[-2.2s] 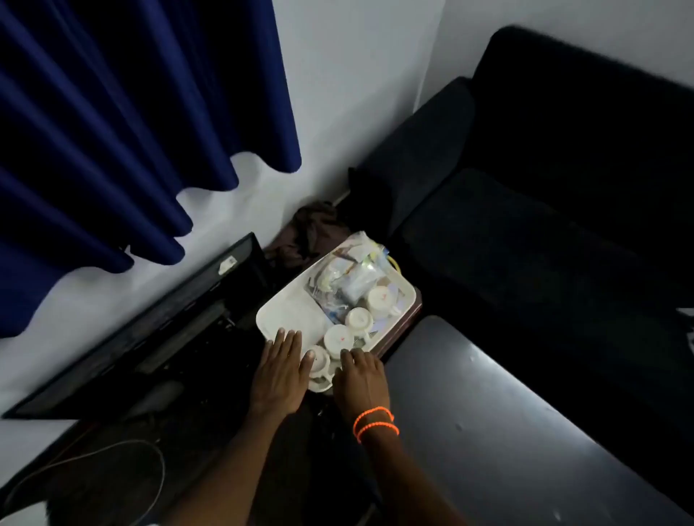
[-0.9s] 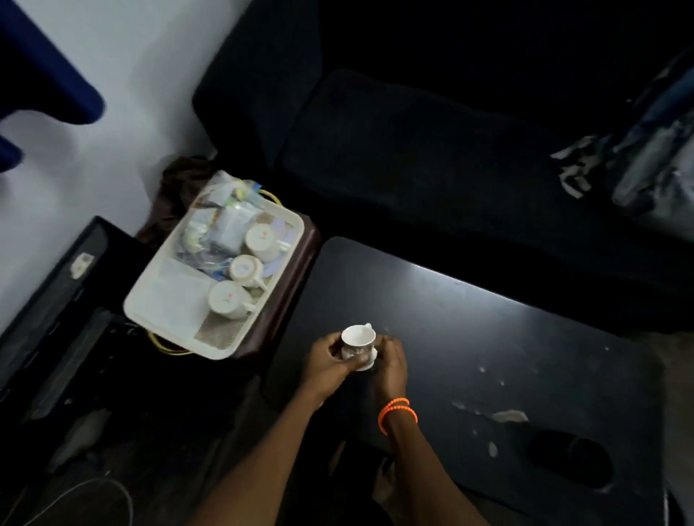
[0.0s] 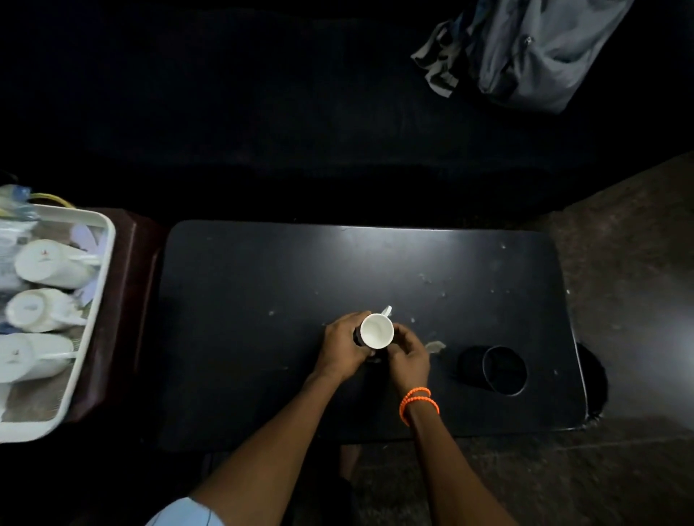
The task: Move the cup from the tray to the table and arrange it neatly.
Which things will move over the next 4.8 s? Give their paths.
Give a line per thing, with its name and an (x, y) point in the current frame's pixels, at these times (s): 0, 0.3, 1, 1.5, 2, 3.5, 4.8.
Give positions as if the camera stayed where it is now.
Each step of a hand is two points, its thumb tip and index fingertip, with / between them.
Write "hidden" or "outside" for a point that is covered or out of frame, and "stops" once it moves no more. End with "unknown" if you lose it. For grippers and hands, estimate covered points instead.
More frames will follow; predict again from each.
plain white mug: (33, 357) (33, 357) (33, 351) (13, 374) (177, 333) (337, 326) (337, 326)
small white footed cup: (41, 310) (41, 310) (41, 310) (41, 310) (41, 310) (41, 310) (182, 328)
left hand: (371, 354)/(371, 317) (355, 353)/(353, 312) outside outside (177, 341)/(169, 320) (173, 304)/(167, 304) (206, 342)/(178, 310)
right hand: (384, 349)/(385, 328) (384, 362)/(385, 350) (38, 359)/(49, 334) (20, 348)/(13, 355) (190, 329)/(179, 322) (200, 323)/(206, 313) (203, 333)/(199, 314)

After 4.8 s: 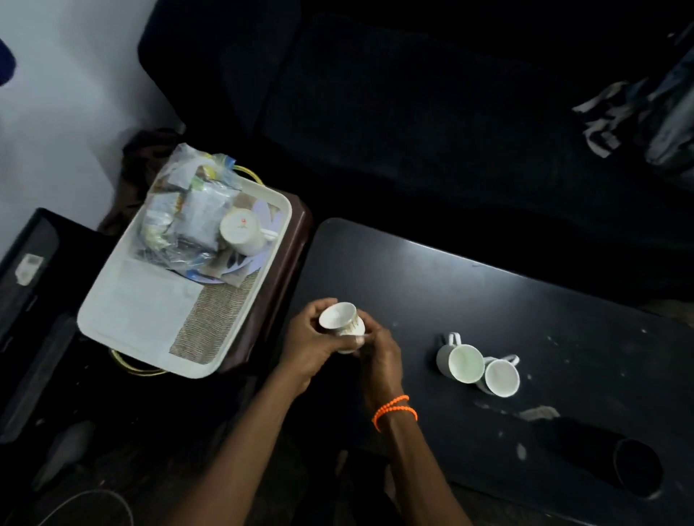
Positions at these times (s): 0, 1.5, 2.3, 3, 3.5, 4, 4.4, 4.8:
small white footed cup: (342, 323) (440, 385) stops
plain white mug: (244, 230) (244, 230) (243, 232) (373, 271) (504, 363) (522, 432) (517, 429) (500, 428)
left hand: (364, 344)/(339, 306) (409, 394)/(376, 341) (203, 221)/(240, 235) (371, 293)/(361, 253) (490, 386)/(500, 332) (512, 455)/(519, 405) (499, 449)/(514, 405) (445, 370)/(448, 359)
right hand: (359, 334)/(351, 313) (398, 400)/(381, 401) (249, 225)/(244, 223) (399, 271)/(406, 256) (516, 390)/(526, 366) (515, 463)/(528, 441) (501, 457)/(519, 438) (469, 438)/(483, 450)

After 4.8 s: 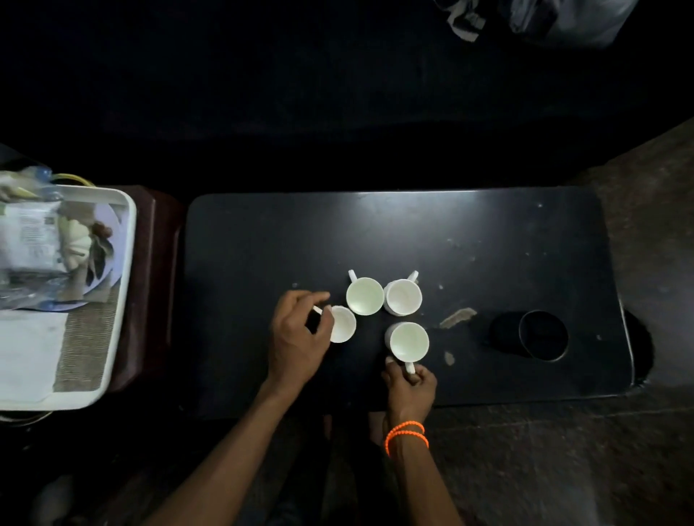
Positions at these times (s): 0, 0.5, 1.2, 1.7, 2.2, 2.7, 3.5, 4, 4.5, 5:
white patterned cup: (403, 296) (403, 296) (403, 296) (403, 296) (403, 296) (403, 296) (403, 296) (403, 296) (406, 295) (420, 300)
small white footed cup: (340, 323) (333, 323) (341, 346) (346, 371) (346, 382) stops
plain white mug: (408, 342) (408, 334) (407, 333) (407, 333) (407, 333) (407, 333) (435, 381) stops
left hand: (324, 309)/(325, 297) (318, 309)/(317, 297) (329, 336)/(325, 329) (330, 358)/(334, 352) (329, 369)/(332, 365) (390, 345)/(389, 326) (414, 382)/(418, 360) (413, 379)/(410, 347) (405, 319)/(401, 272) (423, 318)/(407, 290)
right hand: (386, 361)/(405, 367) (384, 355)/(402, 358) (359, 358)/(355, 340) (368, 384)/(359, 361) (362, 404)/(359, 373) (438, 353)/(436, 332) (456, 396)/(446, 375) (464, 385)/(458, 368) (433, 299)/(413, 314) (453, 299)/(426, 295)

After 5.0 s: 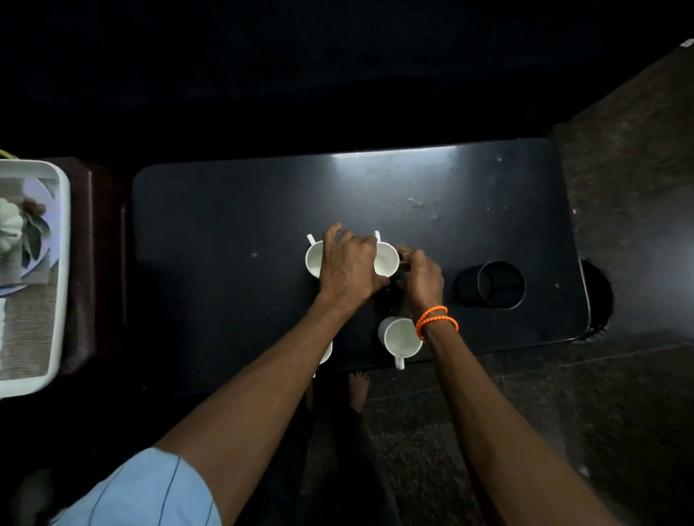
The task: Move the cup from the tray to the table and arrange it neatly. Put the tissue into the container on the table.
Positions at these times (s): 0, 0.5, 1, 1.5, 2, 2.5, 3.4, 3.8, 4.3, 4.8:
plain white mug: (316, 258) (316, 258) (316, 258) (322, 258) (299, 262) stops
left hand: (388, 276)/(371, 250) (394, 277)/(380, 250) (323, 245)/(308, 238) (296, 247)/(306, 278) (272, 244)/(281, 268) (266, 245)/(273, 279) outside outside outside outside
right hand: (414, 253)/(387, 252) (422, 253)/(397, 253) (404, 242)/(395, 228) (346, 242)/(328, 244) (322, 248)/(299, 252) (326, 246)/(313, 246) (3, 245)/(13, 221) outside outside outside

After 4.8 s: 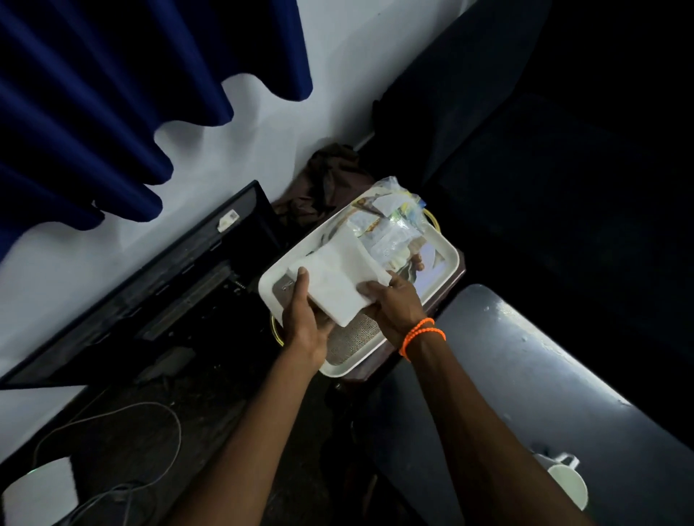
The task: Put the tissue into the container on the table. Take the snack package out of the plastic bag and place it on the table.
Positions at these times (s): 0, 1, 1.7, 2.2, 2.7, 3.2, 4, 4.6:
white tissues: (340, 277) outside outside outside outside outside outside outside
left hand: (309, 271)/(322, 279) outside outside outside outside outside outside (434, 294)/(426, 308)
right hand: (357, 292)/(359, 278) outside outside outside outside outside outside (470, 339)/(473, 343)

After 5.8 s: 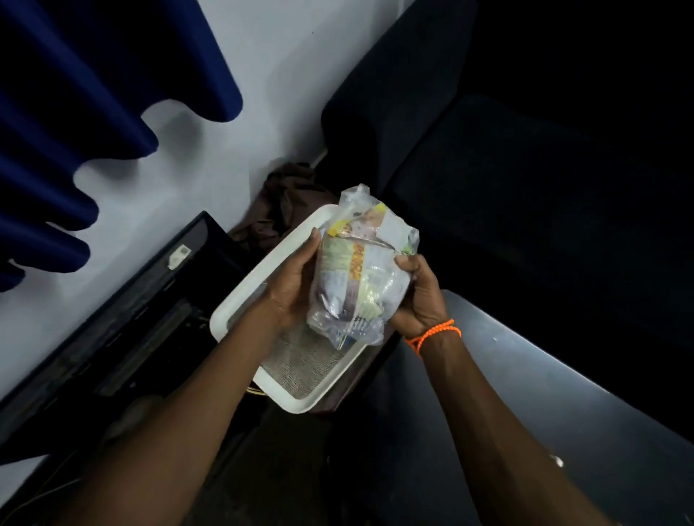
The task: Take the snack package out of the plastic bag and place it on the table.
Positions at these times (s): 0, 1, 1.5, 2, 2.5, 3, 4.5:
clear plastic zip bag: (360, 269) (491, 392) (502, 426) (503, 407) (492, 405) (449, 371) (461, 385)
yellow snack packet: hidden hidden (513, 380) (503, 390) (456, 344) (576, 412) (554, 436)
brown and orange snack packet: hidden hidden hidden hidden hidden (456, 394) (636, 422)
left hand: (322, 237)/(351, 244) (536, 414)/(516, 409) (524, 410)/(526, 431) (468, 351)/(476, 338) (464, 369)/(470, 351) (419, 330)/(426, 321) (419, 345)/(427, 340)
right hand: (389, 263)/(371, 251) (549, 401)/(511, 407) (554, 418)/(540, 418) (603, 462)/(614, 446) (446, 354)/(463, 365) (600, 427)/(615, 428) (655, 421)/(671, 407)

